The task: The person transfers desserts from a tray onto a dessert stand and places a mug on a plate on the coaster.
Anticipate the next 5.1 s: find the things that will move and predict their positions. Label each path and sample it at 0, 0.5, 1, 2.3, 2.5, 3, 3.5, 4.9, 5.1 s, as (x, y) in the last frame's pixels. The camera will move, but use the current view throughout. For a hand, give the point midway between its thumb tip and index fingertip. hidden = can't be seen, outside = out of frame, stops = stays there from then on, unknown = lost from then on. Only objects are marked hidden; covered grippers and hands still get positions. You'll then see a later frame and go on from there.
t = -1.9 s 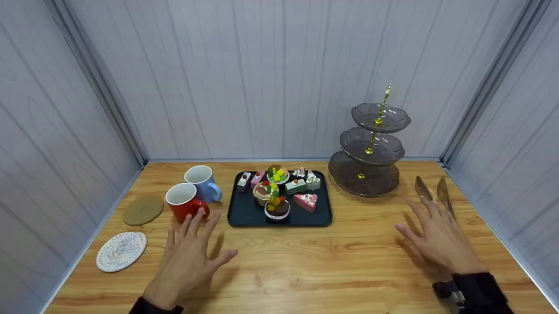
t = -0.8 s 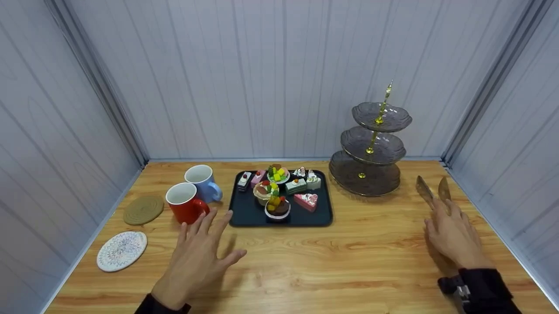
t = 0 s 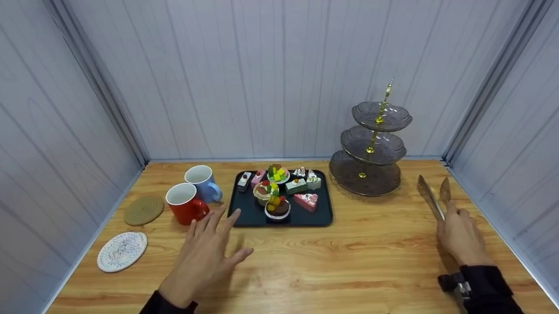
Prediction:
metal tongs: (439, 203) (438, 204) (436, 203) (424, 199) (417, 198) (402, 198) (394, 199) (368, 207) (364, 209)
left hand: (245, 227) (251, 226) (253, 226) (262, 224) (265, 226) (275, 228) (282, 228) (298, 225) (300, 225)
right hand: (443, 210) (442, 211) (447, 208) (432, 206) (426, 207) (411, 207) (402, 206) (374, 212) (371, 216)

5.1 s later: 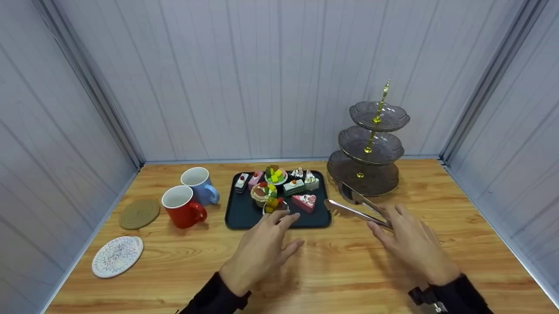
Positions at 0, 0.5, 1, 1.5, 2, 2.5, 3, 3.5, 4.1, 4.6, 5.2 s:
metal tongs: (362, 210) (354, 213) (346, 216) (340, 216) (334, 214) (329, 214) (320, 214) (317, 212) (319, 210) (324, 207) (329, 206)
left hand: (299, 227) (300, 224) (296, 222) (288, 218) (279, 213) (269, 209) (262, 207) (252, 205) (241, 205) (234, 207) (232, 208)
right hand: (370, 216) (363, 219) (356, 220) (349, 219) (342, 218) (337, 217) (329, 215) (325, 214) (326, 210) (332, 210) (337, 209)

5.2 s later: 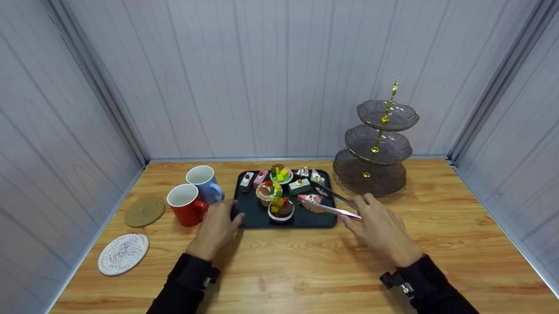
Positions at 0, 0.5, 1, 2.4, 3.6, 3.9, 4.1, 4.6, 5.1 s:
metal tongs: (335, 207) (339, 206) (339, 206) (337, 208) (340, 207) (341, 206) (342, 206) (343, 206) (347, 203)
right hand: (344, 209) (348, 207) (349, 209) (349, 212) (352, 212) (352, 211) (352, 211) (353, 211) (355, 206)

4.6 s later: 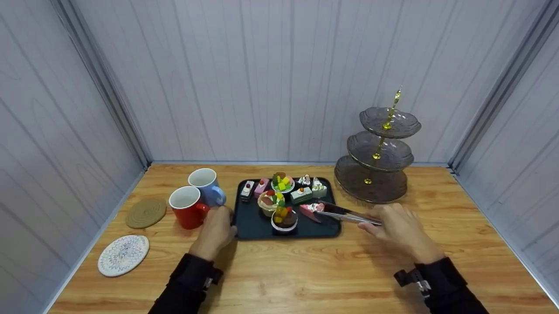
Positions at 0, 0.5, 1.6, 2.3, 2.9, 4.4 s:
metal tongs: (348, 215) (352, 212) (372, 195) (375, 187) stops
pink triangular cake slice: (313, 208) (314, 206) (337, 181) (348, 169) (352, 168) (355, 173)
right hand: (358, 221) (360, 216) (380, 201) (384, 194) (380, 197) (381, 201)

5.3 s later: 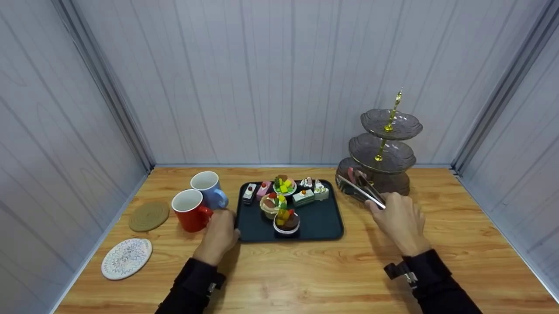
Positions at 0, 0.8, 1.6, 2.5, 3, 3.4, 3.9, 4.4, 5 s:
metal tongs: (365, 190) (354, 194) (344, 199) (340, 200) (339, 200) (341, 201) (345, 200) (351, 197) (367, 197)
pale green cake slice with white cream: (321, 191) (321, 191) (321, 191) (320, 188) (320, 189) (321, 189) (324, 187) (329, 183) (344, 181)
right hand: (369, 201) (360, 206) (348, 207) (348, 213) (346, 213) (345, 211) (348, 208) (354, 203) (369, 204)

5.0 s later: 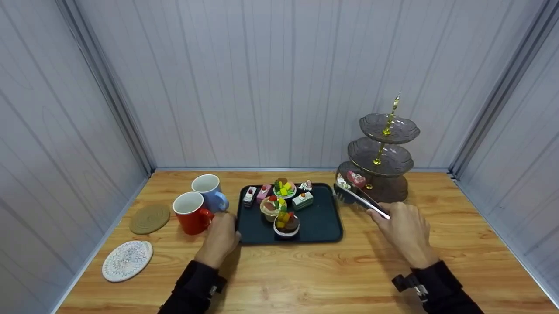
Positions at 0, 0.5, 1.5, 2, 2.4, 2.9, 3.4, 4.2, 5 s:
metal tongs: (366, 200) (381, 201) (404, 202) (407, 199) (406, 194) (401, 189) (397, 187) (399, 189) (405, 192)
pale green cake slice with white cream: (343, 184) (357, 185) (381, 186) (386, 184) (386, 183) (379, 181) (377, 181) stops
right hand: (368, 207) (382, 208) (406, 211) (410, 208) (410, 200) (404, 196) (401, 193) (403, 195) (408, 200)

